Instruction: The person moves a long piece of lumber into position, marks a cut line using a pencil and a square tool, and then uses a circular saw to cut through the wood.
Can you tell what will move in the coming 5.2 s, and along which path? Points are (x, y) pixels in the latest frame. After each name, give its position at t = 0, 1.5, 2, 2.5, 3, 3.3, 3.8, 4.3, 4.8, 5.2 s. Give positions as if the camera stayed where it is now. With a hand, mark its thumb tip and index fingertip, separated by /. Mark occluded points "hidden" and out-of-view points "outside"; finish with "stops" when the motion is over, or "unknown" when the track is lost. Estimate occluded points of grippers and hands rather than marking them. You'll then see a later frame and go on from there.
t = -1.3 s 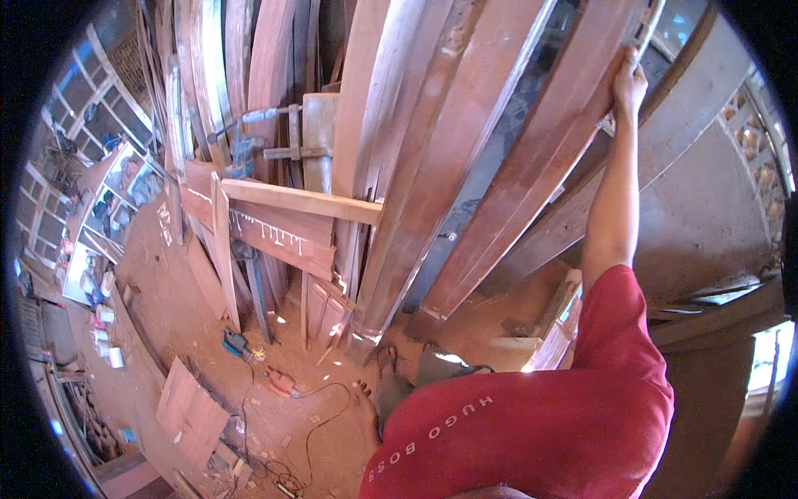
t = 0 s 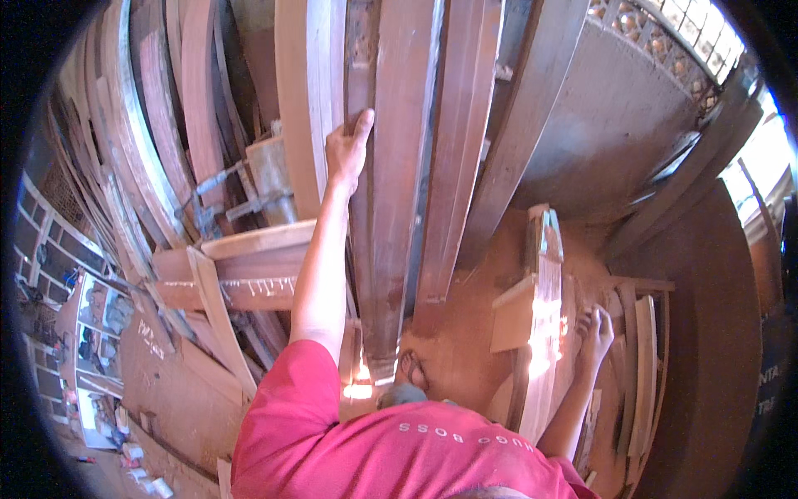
long dark reddish grooved lumber beam: (390, 175) hidden outside outside outside outside outside outside outside outside
left hand: (370, 112)/(368, 118) outside/(376, 484) (360, 484)/(379, 484) outside outside outside outside outside outside outside

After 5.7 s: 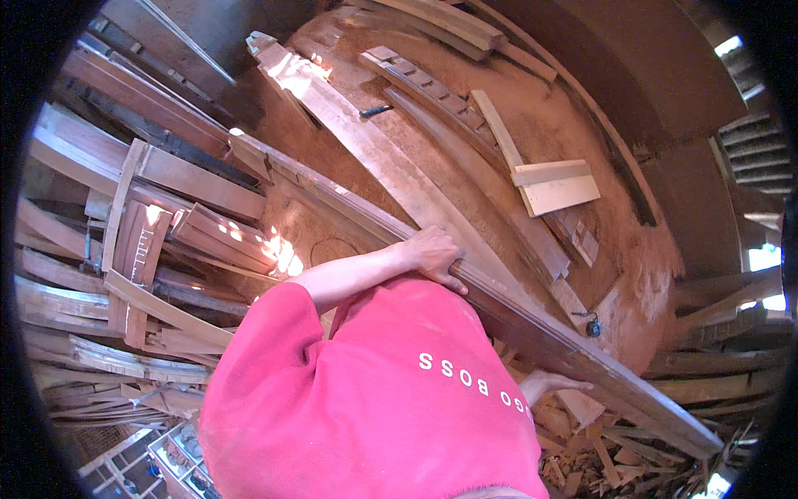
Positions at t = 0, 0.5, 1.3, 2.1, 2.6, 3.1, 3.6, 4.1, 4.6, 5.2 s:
long dark reddish grooved lumber beam: (480, 293) (431, 198) (427, 214) (394, 216) (397, 209) (457, 215) (478, 244) (478, 243) (484, 248) (523, 278)
hand tool with black and blue handle: (374, 111) (374, 111) (374, 111) (380, 119) (373, 86) stops
left hand: (460, 294)/(444, 261) (458, 223)/(432, 205) (432, 210)/(433, 194) (369, 129)/(366, 123) (365, 77)/(365, 74) (390, 153)/(397, 140) (388, 187)/(409, 168) (390, 183)/(405, 168) (414, 214)/(451, 194) (458, 272)/(497, 248)

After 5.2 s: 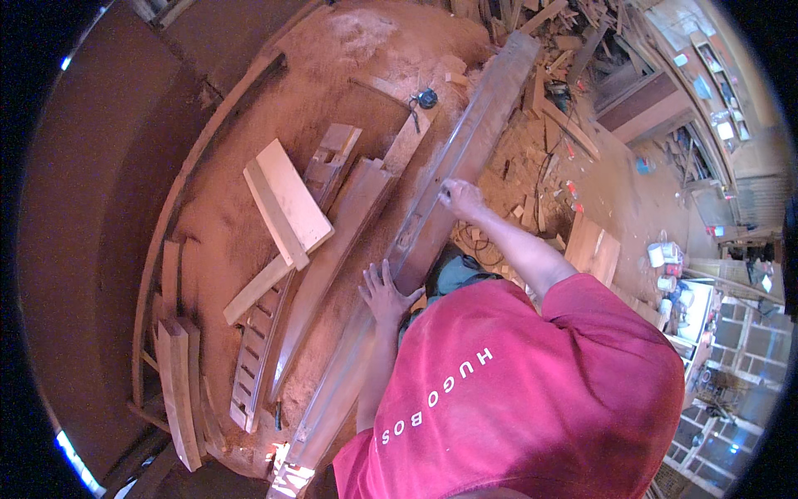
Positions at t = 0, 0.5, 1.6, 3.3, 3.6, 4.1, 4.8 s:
long dark reddish grooved lumber beam: (415, 243) (463, 145) (463, 145) (456, 137) (454, 148) (451, 160) (388, 292)
small pale wood block: (456, 79) hidden (460, 114) (443, 72) stops
left hand: (422, 292)/(384, 260) (456, 245)/(416, 212) (462, 240)/(439, 210) (447, 239)/(414, 195) (448, 240)/(414, 195) (441, 254)/(406, 210) (373, 304)/(350, 315)
right hand: (440, 195)/(445, 187) (446, 89)/(443, 81) (477, 113)/(470, 108) (475, 139)/(457, 125) (471, 136)/(452, 129) (461, 149)/(443, 143) (464, 140)/(444, 134)

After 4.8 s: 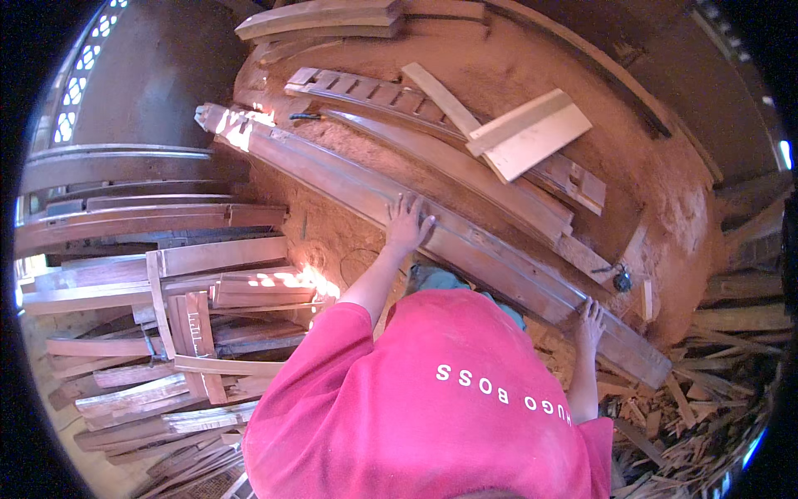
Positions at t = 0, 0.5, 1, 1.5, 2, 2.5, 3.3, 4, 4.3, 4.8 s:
long dark reddish grooved lumber beam: (449, 240) (379, 203) (378, 202) (388, 207) (382, 206) (391, 215) (391, 213) (399, 213) (431, 222) (406, 222)
left hand: (433, 221)/(421, 197) (339, 171)/(304, 179) (344, 155)/(299, 174) (348, 160)/(303, 174) (344, 154)/(300, 171) (353, 160)/(307, 173) (353, 158)/(306, 169) (347, 153)/(307, 167) (340, 143)/(307, 141) (415, 169)/(406, 148)
right hand: (584, 316)/(591, 296) (522, 283)/(539, 265) (492, 272)/(514, 250) (487, 252)/(507, 241) (483, 241)/(502, 239) (497, 250)/(517, 244) (487, 239)/(506, 238) (486, 233)/(500, 229) (490, 274)/(505, 270) (446, 361)/(451, 366)

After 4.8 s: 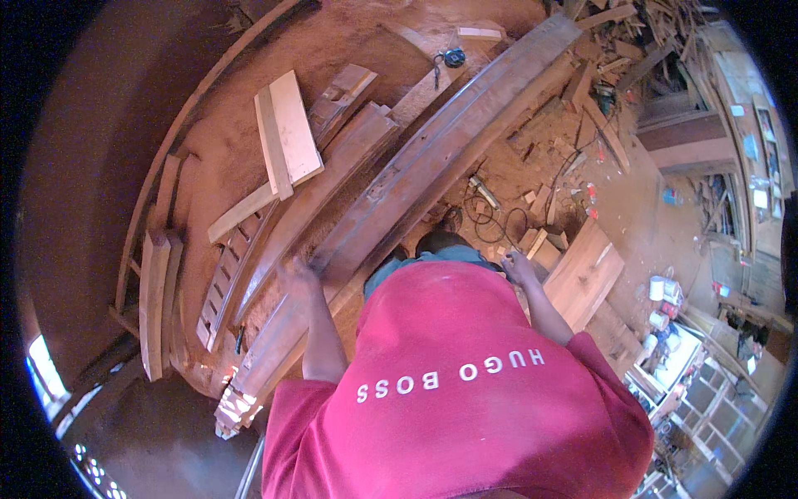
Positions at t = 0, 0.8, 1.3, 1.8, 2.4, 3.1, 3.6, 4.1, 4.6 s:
hand tool with black and blue handle: (239, 339) (239, 339) (239, 339) (239, 339) (239, 339) (238, 355) (186, 339) (210, 218) hidden
medium-length smooth brown plank: (312, 200) (309, 210) (306, 242) (297, 232) (279, 232) stops
left hand: (294, 260)/(274, 264) (261, 235)/(276, 221) (260, 261)/(271, 244) (247, 298)/(258, 285) (250, 303)/(263, 302) (237, 346)/(243, 339) (197, 336)/(196, 340) (220, 223)/(210, 208) (406, 206)/(403, 184)
right hand: (500, 257)/(508, 250) (517, 277)/(520, 274) (506, 237)/(510, 232) (503, 217)/(505, 213) (476, 187)/(477, 181) (489, 170)/(493, 162) (468, 180)/(474, 172) (470, 202)/(474, 195) (492, 258)/(495, 269)

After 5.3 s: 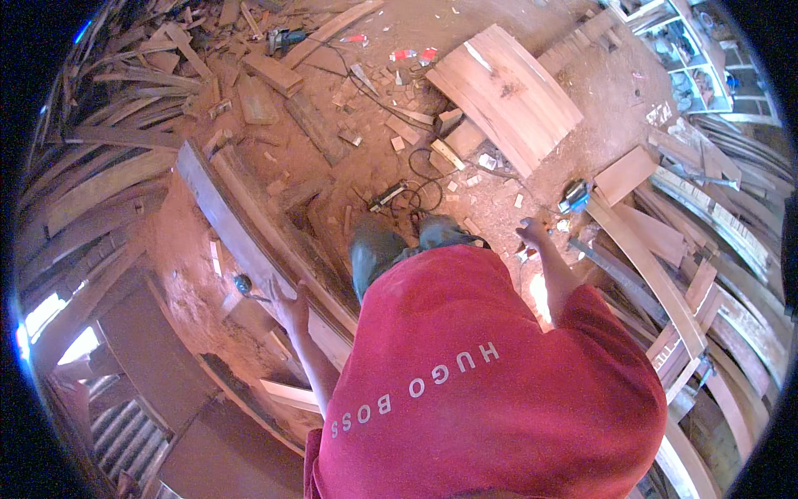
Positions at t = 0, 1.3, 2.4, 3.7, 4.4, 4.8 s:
blue and silver circular saw: (284, 41) (284, 41) (275, 46) (182, 66) (160, 199) (182, 229)
left hand: (302, 284)/(269, 275) (225, 223)/(222, 237) (190, 215)/(196, 222) (193, 182)/(191, 196) (232, 180)/(236, 191) (239, 188)/(243, 180)
right hand: (511, 230)/(517, 223) (310, 54)/(312, 51) (292, 55)/(288, 57) (182, 52)/(178, 56) (169, 174)/(164, 194) (193, 204)/(195, 225)

